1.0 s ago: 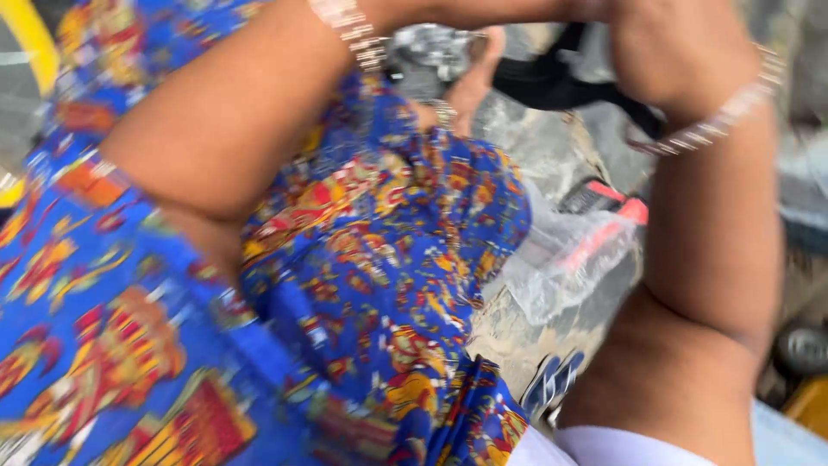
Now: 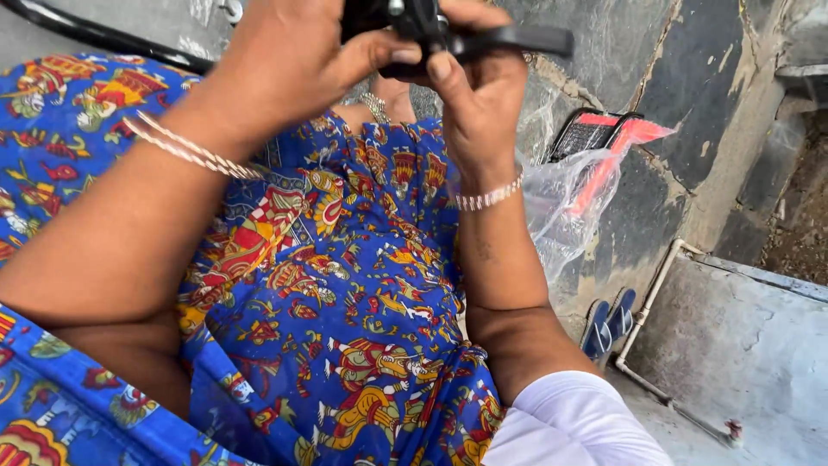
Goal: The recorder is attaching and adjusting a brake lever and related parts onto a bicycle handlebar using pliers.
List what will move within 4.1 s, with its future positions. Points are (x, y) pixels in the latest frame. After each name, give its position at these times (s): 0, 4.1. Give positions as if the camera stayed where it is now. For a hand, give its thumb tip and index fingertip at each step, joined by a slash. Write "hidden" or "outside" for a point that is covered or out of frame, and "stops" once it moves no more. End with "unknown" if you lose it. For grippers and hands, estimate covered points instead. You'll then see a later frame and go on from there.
black brake lever: (450, 39) outside
black bicycle handlebar: (110, 39) outside
left hand: (408, 61)/(382, 18) outside
right hand: (441, 64)/(449, 15) outside

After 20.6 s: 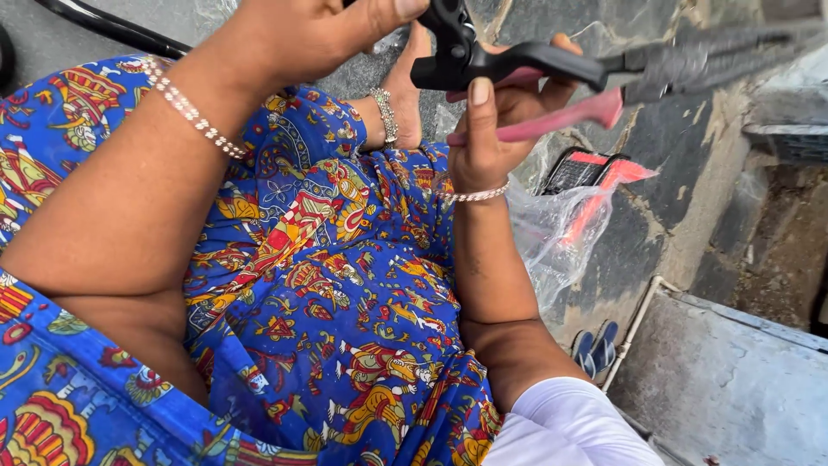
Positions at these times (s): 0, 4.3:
black brake lever: (476, 65) (435, 58)
black bicycle handlebar: (123, 31) (147, 36)
pink-handled pliers: (627, 84) (609, 110)
left hand: (413, 8)/(405, 14) (375, 24)/(377, 15)
right hand: (480, 82)/(566, 41) (499, 115)/(585, 78)

